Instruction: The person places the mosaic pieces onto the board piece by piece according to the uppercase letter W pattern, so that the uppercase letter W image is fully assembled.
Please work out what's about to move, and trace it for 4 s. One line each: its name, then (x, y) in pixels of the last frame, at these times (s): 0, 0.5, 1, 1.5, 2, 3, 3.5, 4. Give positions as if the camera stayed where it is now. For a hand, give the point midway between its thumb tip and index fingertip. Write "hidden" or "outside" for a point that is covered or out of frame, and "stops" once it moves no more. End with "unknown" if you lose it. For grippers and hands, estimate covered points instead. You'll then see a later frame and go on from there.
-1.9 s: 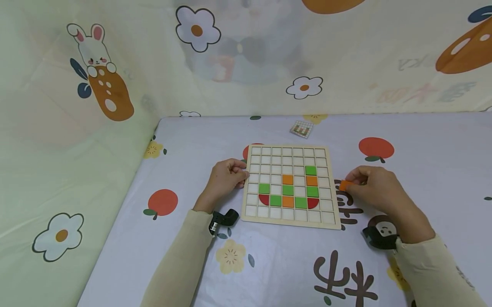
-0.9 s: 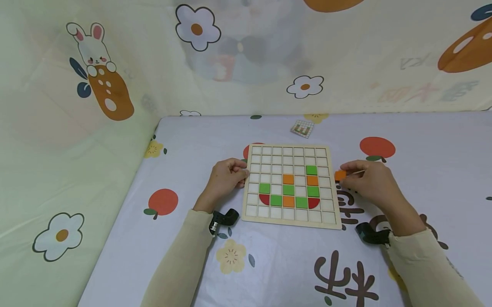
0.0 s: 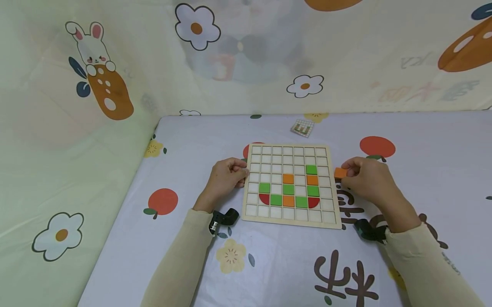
orange square tile: (341, 173) (325, 172) (296, 171) (278, 174) (270, 175) (266, 176) stops
right hand: (348, 175) (330, 173) (305, 173) (288, 176) (280, 176) (275, 177) stops

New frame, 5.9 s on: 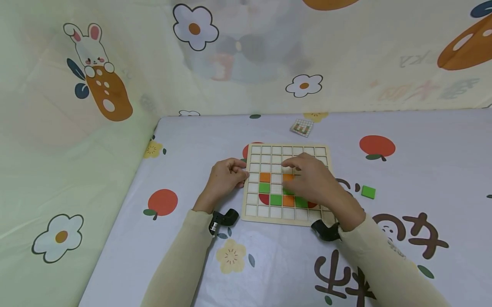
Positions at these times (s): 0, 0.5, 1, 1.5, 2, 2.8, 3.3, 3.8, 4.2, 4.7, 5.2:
green square tile: (368, 192) (368, 191) (368, 190) (366, 191) (356, 188) (345, 189) (343, 189) (342, 189) (341, 188) (344, 183) (339, 177)
right hand: (290, 173) (339, 177) (368, 187) (366, 192) (357, 187) (351, 188) (350, 188) (348, 185) (347, 187) (349, 184) (343, 178)

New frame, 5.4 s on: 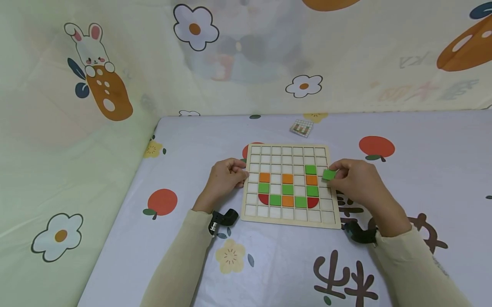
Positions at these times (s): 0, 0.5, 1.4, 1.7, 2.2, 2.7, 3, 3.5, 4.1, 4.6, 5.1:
green square tile: (329, 175) (299, 169) (270, 166) (267, 167) stops
left hand: (256, 170) (255, 170) (255, 170) (255, 170) (255, 170) (255, 170) (255, 170) (256, 170) (256, 170) (257, 170) (255, 145)
right hand: (333, 176) (307, 172) (280, 167) (276, 167) (275, 168) (274, 168) (275, 168) (273, 167) (272, 168) (289, 155) (333, 132)

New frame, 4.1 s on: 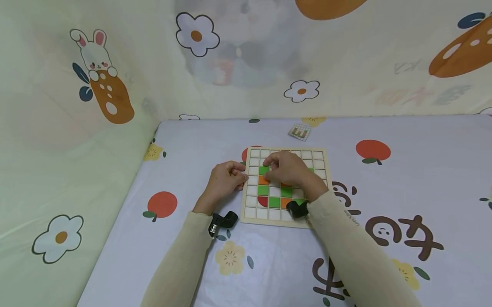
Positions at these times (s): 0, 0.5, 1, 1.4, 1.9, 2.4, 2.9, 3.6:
left hand: (255, 173) (256, 173) (254, 148) (250, 136) (244, 130) unknown
right hand: (271, 171) (288, 158) (330, 136) (355, 125) (370, 120) unknown

